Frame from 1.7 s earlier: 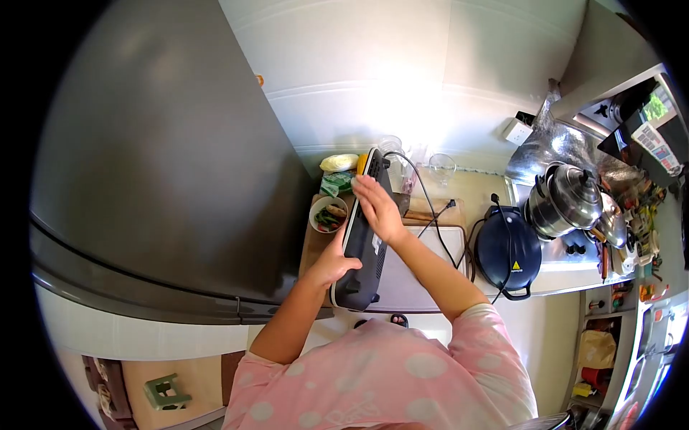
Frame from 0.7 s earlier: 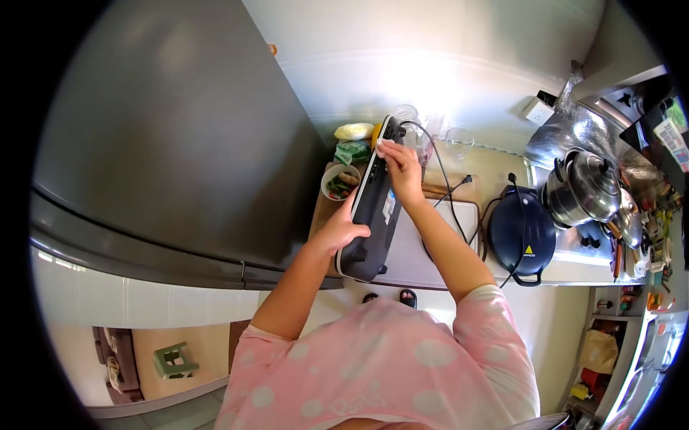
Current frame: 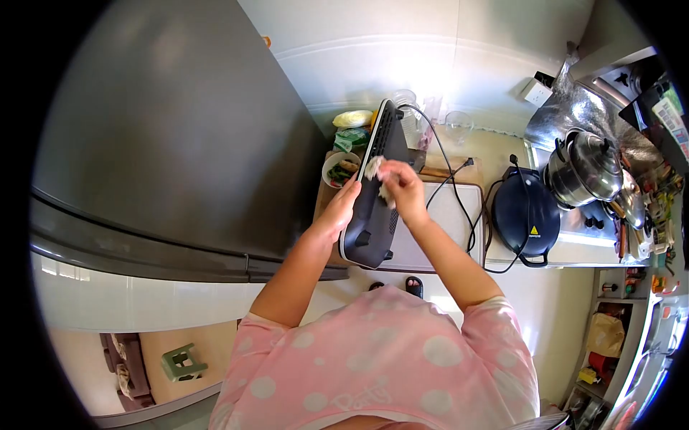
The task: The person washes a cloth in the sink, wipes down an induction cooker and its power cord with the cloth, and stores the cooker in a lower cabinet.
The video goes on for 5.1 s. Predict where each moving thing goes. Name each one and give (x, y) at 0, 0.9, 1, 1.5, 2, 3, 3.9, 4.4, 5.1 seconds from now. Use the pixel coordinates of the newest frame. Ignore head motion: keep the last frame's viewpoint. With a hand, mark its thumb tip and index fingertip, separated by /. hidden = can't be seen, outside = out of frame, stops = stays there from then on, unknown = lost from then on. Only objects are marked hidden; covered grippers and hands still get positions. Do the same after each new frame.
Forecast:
black induction cooker: (374, 189) (373, 187) (372, 188) (371, 194) (374, 198) (375, 200) (373, 203) (370, 201) (376, 198)
white cleaning cloth: (378, 174) (350, 234) (352, 237) (374, 251) (361, 239) (388, 245) (382, 260) (386, 244) (388, 220)
left hand: (361, 180)/(367, 171) (373, 205)/(369, 168) (370, 213)/(362, 163) (362, 207)/(358, 164) (365, 206)/(368, 168) (362, 204)/(366, 168) (356, 203)/(360, 170) (354, 202)/(356, 170) (358, 206)/(357, 168)
right hand: (384, 180)/(382, 173) (355, 262)/(341, 262) (356, 269)/(342, 266) (373, 268)/(366, 270) (369, 246)/(362, 245) (384, 261)/(385, 247) (363, 280)/(377, 263) (374, 262)/(387, 244) (369, 236)/(382, 216)

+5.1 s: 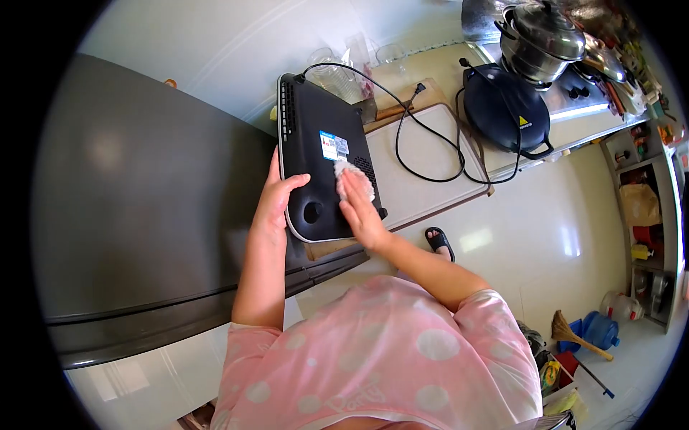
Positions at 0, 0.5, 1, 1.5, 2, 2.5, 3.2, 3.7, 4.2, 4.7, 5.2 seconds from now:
black induction cooker: (325, 161) (327, 147) (324, 138) (324, 137) (327, 137) (325, 135) (322, 139) (318, 136) (319, 137) (325, 136) (333, 136)
white cleaning cloth: (353, 180) (313, 114) (324, 81) (364, 133) (334, 120) (347, 124) (291, 71) (294, 65) (297, 82) (358, 138) (364, 156)
left hand: (307, 179)/(292, 143) (313, 180)/(290, 140) (316, 176)/(286, 141) (317, 174)/(288, 142) (321, 174)/(290, 142) (327, 173)/(294, 135) (326, 174)/(293, 135) (327, 174)/(293, 136) (328, 172)/(293, 134) (328, 168)/(295, 134) (340, 160)/(308, 125)
right hand: (342, 206)/(344, 178) (312, 137)/(302, 113) (323, 91)/(321, 82) (359, 140)/(358, 129) (337, 135)/(327, 119) (344, 137)/(343, 125) (284, 84)/(280, 73) (287, 66)/(292, 69) (310, 92)/(303, 84) (360, 147)/(357, 136) (356, 147)/(351, 147)

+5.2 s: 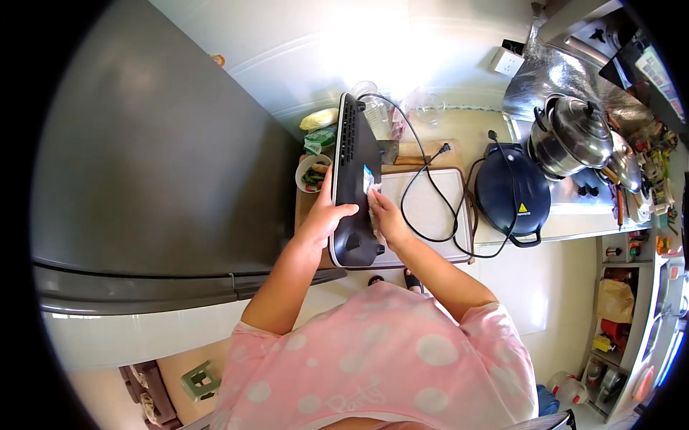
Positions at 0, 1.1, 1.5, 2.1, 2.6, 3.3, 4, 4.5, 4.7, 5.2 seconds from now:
black induction cooker: (355, 185) (392, 193) (406, 198) (405, 209) (380, 214) (352, 214) (353, 205) (362, 199) (366, 197) (380, 193)
white cleaning cloth: (375, 204) hidden hidden hidden hidden (413, 235) (460, 227) (388, 241) (391, 239) (409, 239)
left hand: (355, 209)/(337, 165) (399, 208)/(395, 176) (363, 218)/(351, 211) (360, 220)/(376, 226) (333, 236)/(338, 222) (314, 235)/(311, 214) (325, 220)/(322, 194) (343, 217)/(333, 183) (352, 218)/(340, 184) (393, 198)/(363, 165)
right hand: (371, 195)/(366, 191) (418, 196)/(423, 174) (442, 214)/(444, 195) (454, 235)/(452, 215) (437, 219)/(426, 218) (405, 220)/(401, 207) (439, 214)/(443, 207) (376, 229)/(374, 194) (382, 232)/(378, 195) (403, 227)/(396, 197)

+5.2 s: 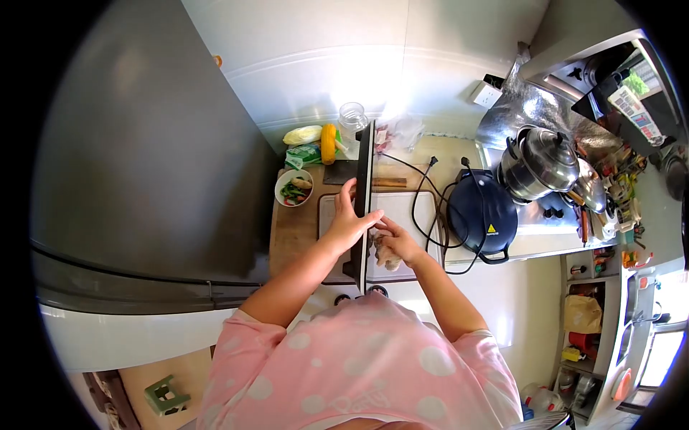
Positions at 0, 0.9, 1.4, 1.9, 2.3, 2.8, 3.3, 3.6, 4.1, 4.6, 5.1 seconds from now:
black induction cooker: (364, 209) (388, 211) (390, 211) (392, 209) (389, 209) (392, 210) (389, 205) (387, 205) (383, 202) (375, 201) (374, 204)
white cleaning cloth: (388, 254) (387, 178) (391, 142) (398, 164) (392, 169) (395, 167) (402, 156) (400, 138) (413, 124) (387, 131) (391, 140)
left hand: (379, 214)/(352, 181) (404, 219)/(371, 181) (404, 220)/(374, 179) (409, 221)/(382, 174) (405, 224)/(382, 178) (374, 175)/(369, 169) (401, 176)/(406, 161) (402, 157)/(410, 143) (398, 120)/(413, 120) (380, 142)/(387, 130) (385, 158)/(395, 139)
right hand: (383, 242)/(376, 214) (394, 197)/(386, 196) (396, 147)/(391, 148) (408, 184)/(407, 172) (399, 208)/(402, 198) (387, 230)/(405, 196) (386, 231)/(404, 197) (384, 232)/(405, 200) (387, 231)/(409, 197) (376, 229)/(399, 196) (373, 229)/(397, 196)

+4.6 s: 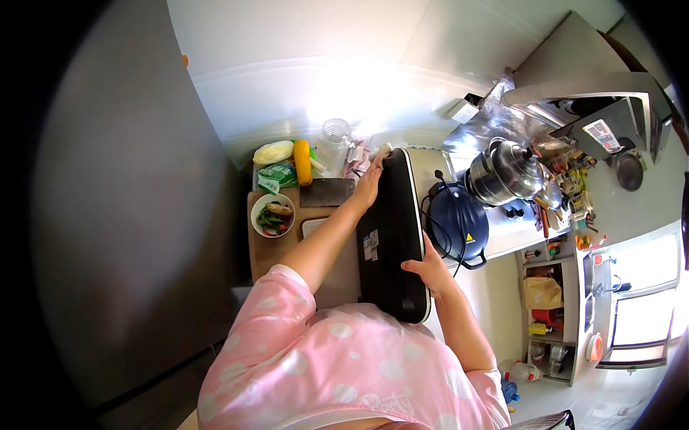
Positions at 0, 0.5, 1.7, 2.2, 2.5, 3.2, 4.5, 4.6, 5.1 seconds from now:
black induction cooker: (393, 236) (390, 239) (385, 241) (379, 241) (376, 239) (376, 248) (394, 243) (394, 244) (398, 260)
white cleaning cloth: (382, 154) (405, 172) (381, 224) (366, 182) (357, 204) (358, 186) (407, 302) (406, 308) (374, 297)
left hand: (378, 167)/(382, 153) (406, 195)/(412, 173) (379, 248)/(380, 223) (367, 193)/(367, 177) (359, 214)/(360, 198) (362, 197)/(362, 180) (403, 323)/(413, 319) (403, 327)/(411, 323) (379, 308)/(377, 305)
right hand: (402, 267)/(412, 228) (396, 266)/(409, 228) (417, 233)/(398, 234) (405, 235)/(396, 225) (396, 238)/(396, 226) (390, 238)/(392, 215) (415, 233)/(409, 215) (416, 231)/(410, 214) (412, 255)/(408, 229)

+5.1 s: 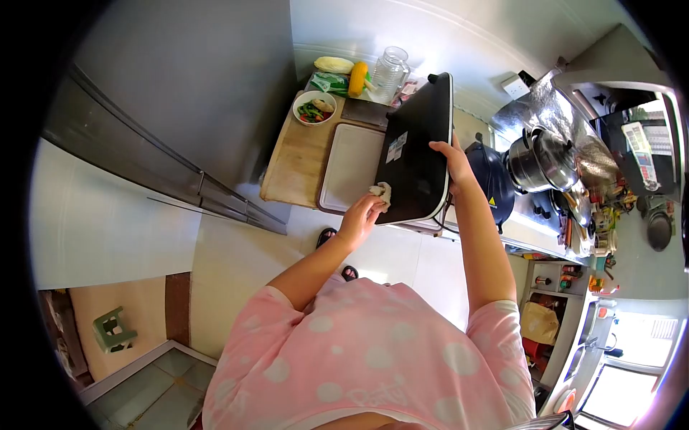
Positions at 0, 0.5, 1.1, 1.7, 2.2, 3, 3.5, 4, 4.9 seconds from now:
black induction cooker: (417, 150) (414, 147) (421, 148) (419, 140) (411, 137) (406, 139) (408, 144) (408, 151) (411, 151)
white cleaning cloth: (381, 196) (417, 164) (418, 177) (407, 121) (385, 142) (394, 135) (383, 168) (375, 196) (396, 214)
left hand: (381, 208)/(380, 202) (410, 179)/(416, 160) (410, 194)/(416, 186) (404, 133)/(413, 117) (381, 150)/(387, 137) (389, 145)/(396, 128) (379, 181)/(389, 163) (377, 209)/(380, 192) (399, 230)/(407, 223)
right hand: (432, 144)/(434, 127) (433, 143)/(435, 129) (453, 135)/(445, 131) (447, 134)/(446, 129) (439, 131)/(438, 126) (433, 128)/(433, 125) stops

